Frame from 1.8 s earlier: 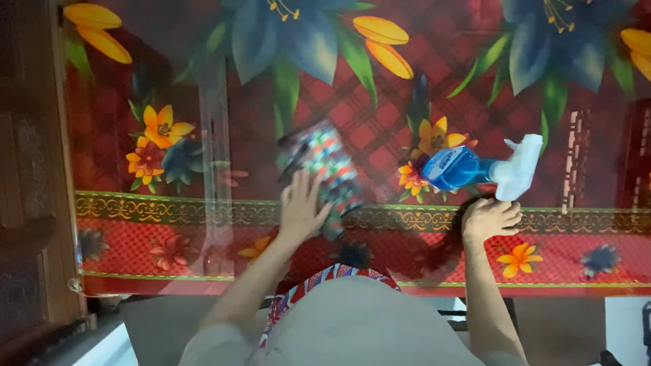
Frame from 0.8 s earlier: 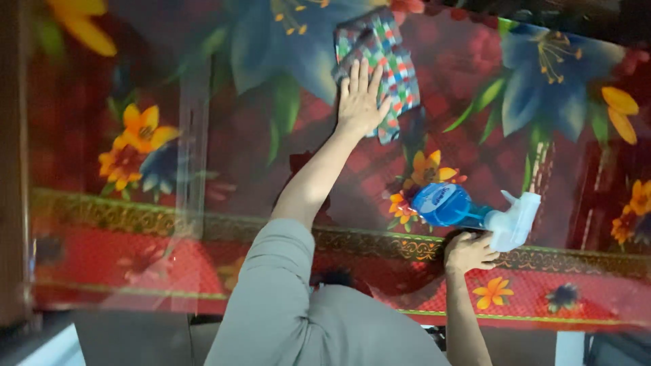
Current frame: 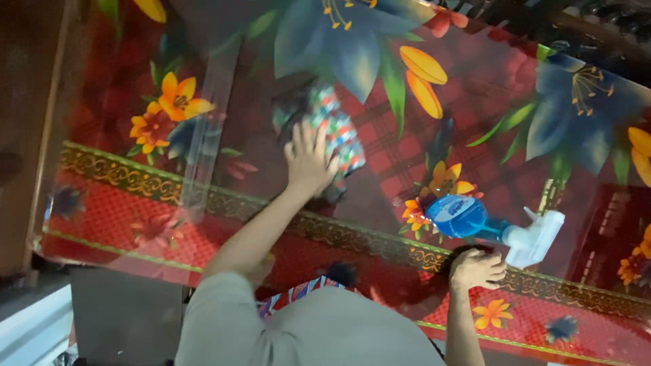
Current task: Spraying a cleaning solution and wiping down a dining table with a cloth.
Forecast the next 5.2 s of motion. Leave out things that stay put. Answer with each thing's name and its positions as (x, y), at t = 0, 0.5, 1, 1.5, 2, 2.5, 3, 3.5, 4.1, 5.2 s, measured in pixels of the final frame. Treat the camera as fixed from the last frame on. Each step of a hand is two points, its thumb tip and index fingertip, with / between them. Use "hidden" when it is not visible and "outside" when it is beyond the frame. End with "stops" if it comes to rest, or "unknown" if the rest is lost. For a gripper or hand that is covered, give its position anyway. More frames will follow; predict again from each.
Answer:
multicolored checkered cloth: (320, 137) (383, 47) (280, 167) (273, 39) (341, 71) (301, 101) (329, 161) (380, 122) (351, 75) outside
blue spray bottle with white trigger: (482, 224) (482, 224) (482, 224) (482, 224) (482, 224) (482, 224) (445, 218) (276, 65) (232, 45) (241, 25)
left hand: (336, 158)/(321, 127) (397, 60)/(383, 27) (295, 189)/(279, 160) (285, 65)/(273, 31) (345, 94)/(347, 64) (371, 191)/(362, 138) (419, 227)/(433, 193) (291, 87)/(265, 51) (267, 84)/(226, 58) (270, 81)/(231, 66)
right hand: (481, 253)/(500, 254) (487, 258)/(506, 259) (340, 232)/(340, 219) (294, 74)/(284, 54) (349, 111)/(353, 94) (281, 130)/(287, 106) (318, 190)/(326, 172) (374, 145)/(383, 131) (335, 85)/(347, 69) outside

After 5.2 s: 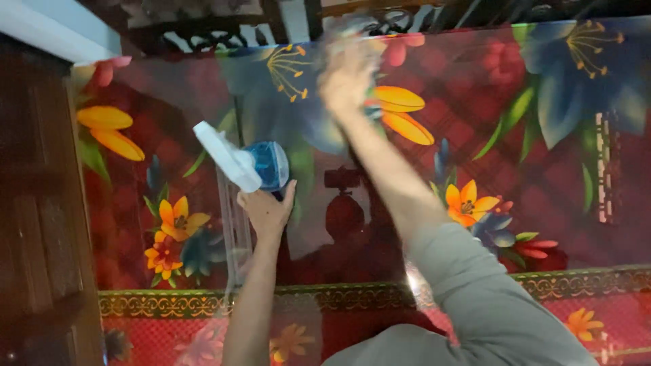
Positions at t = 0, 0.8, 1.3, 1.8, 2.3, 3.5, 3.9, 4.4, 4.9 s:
multicolored checkered cloth: (352, 61) (544, 67) (416, 76) (494, 91) (499, 119) (521, 131) (348, 122) (526, 133) (432, 134)
blue spray bottle with white trigger: (254, 165) (245, 175) stops
left hand: (293, 182)/(256, 182) (286, 182)/(256, 182) (285, 184)/(245, 176) (274, 204)/(250, 194) (280, 200)/(264, 200) stops
right hand: (332, 71)/(339, 45) (522, 69)/(542, 53) (392, 71)/(411, 51) (491, 101)/(490, 102) (478, 108)/(507, 92) (487, 133)/(510, 122) (336, 149)/(340, 127) (507, 144)/(516, 130) (405, 150)/(419, 135)

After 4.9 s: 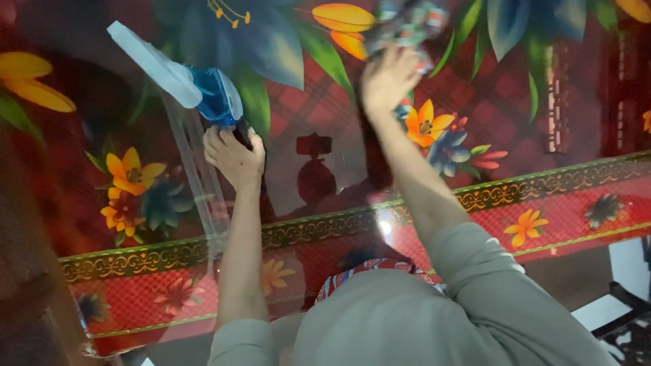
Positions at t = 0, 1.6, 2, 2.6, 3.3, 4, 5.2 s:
multicolored checkered cloth: (405, 43) (307, 112) (456, 79) (371, 94) (525, 112) (392, 146) (489, 144)
left hand: (248, 131)/(227, 132) (244, 130)/(220, 132) (244, 126)/(228, 127) (244, 129)/(229, 128) (241, 127)/(227, 128) (429, 188)/(417, 160) (515, 179)/(506, 143)
right hand: (377, 65)/(391, 46) (303, 149)/(302, 128) (459, 96)/(459, 77) (349, 126)/(359, 106) (504, 117)/(519, 103) (465, 186)/(474, 177) (543, 182)/(559, 174)

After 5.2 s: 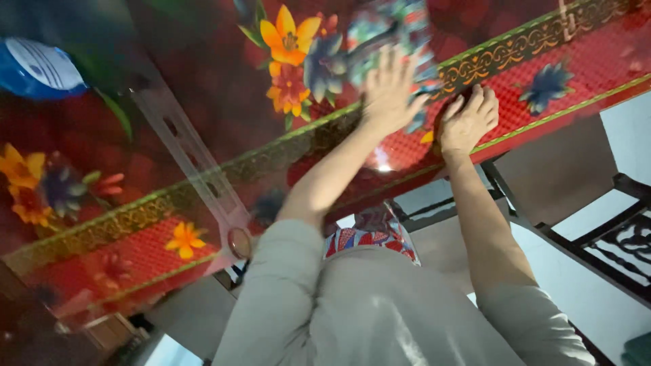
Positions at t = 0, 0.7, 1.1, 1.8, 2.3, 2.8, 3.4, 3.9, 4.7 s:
multicolored checkered cloth: (393, 56) (234, 146) (348, 69) (217, 186) (330, 119) (271, 182) (223, 191) (301, 172) (336, 156)
left hand: (425, 96)/(411, 52) (270, 150)/(241, 140) (398, 84)/(366, 61) (255, 175)/(225, 171) (381, 139)/(349, 117) (314, 198)/(291, 180) (263, 180)/(234, 179) (338, 194)/(315, 174) (384, 179)/(350, 154)
right hand: (460, 97)/(478, 85) (452, 87)/(473, 74) (455, 84)/(475, 72) (446, 80)/(464, 70) (451, 81)/(467, 72) (456, 76)/(472, 70) (452, 76)/(467, 70) (452, 71)/(468, 65) (407, 114)/(422, 98)

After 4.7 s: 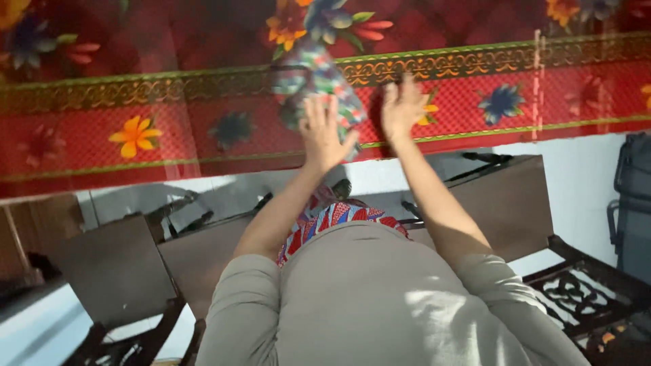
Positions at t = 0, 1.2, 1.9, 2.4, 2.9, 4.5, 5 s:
multicolored checkered cloth: (317, 97) (331, 69) (305, 1) (387, 26) outside outside outside
left hand: (355, 134)/(331, 98) (316, 106)/(322, 101) (303, 134)/(297, 129) (289, 149)/(287, 150) (260, 161)/(255, 161) (226, 213)/(222, 236) (213, 138)/(217, 137)
right hand: (390, 88)/(406, 77) (319, 98)/(326, 73) (287, 25)/outside (366, 43)/(379, 21) outside (385, 191)/(376, 190) (398, 98)/(402, 95)

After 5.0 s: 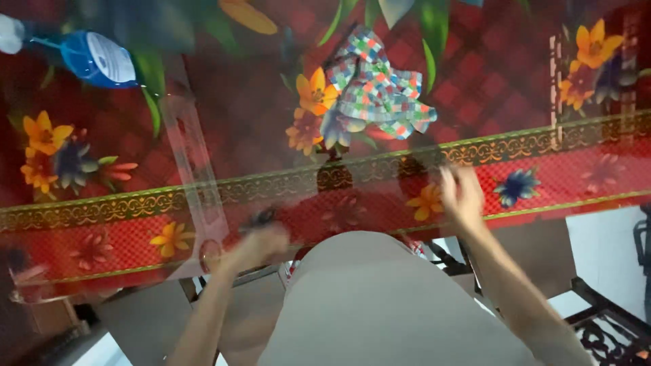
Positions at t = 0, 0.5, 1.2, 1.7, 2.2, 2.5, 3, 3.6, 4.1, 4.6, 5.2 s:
multicolored checkered cloth: (376, 86) (405, 96) (316, 6) (358, 50) outside outside (280, 7) outside outside outside outside
left hand: (271, 242)/(273, 238) (393, 121)/(405, 98) (299, 15)/outside (340, 74)/(326, 62) outside outside (271, 33)/(256, 6) outside outside (301, 22)/outside outside
right hand: (438, 179)/(441, 175) (396, 110)/(397, 113) (299, 18)/outside (348, 65)/(350, 43) outside outside (269, 35)/(263, 4) outside outside (298, 21)/outside outside

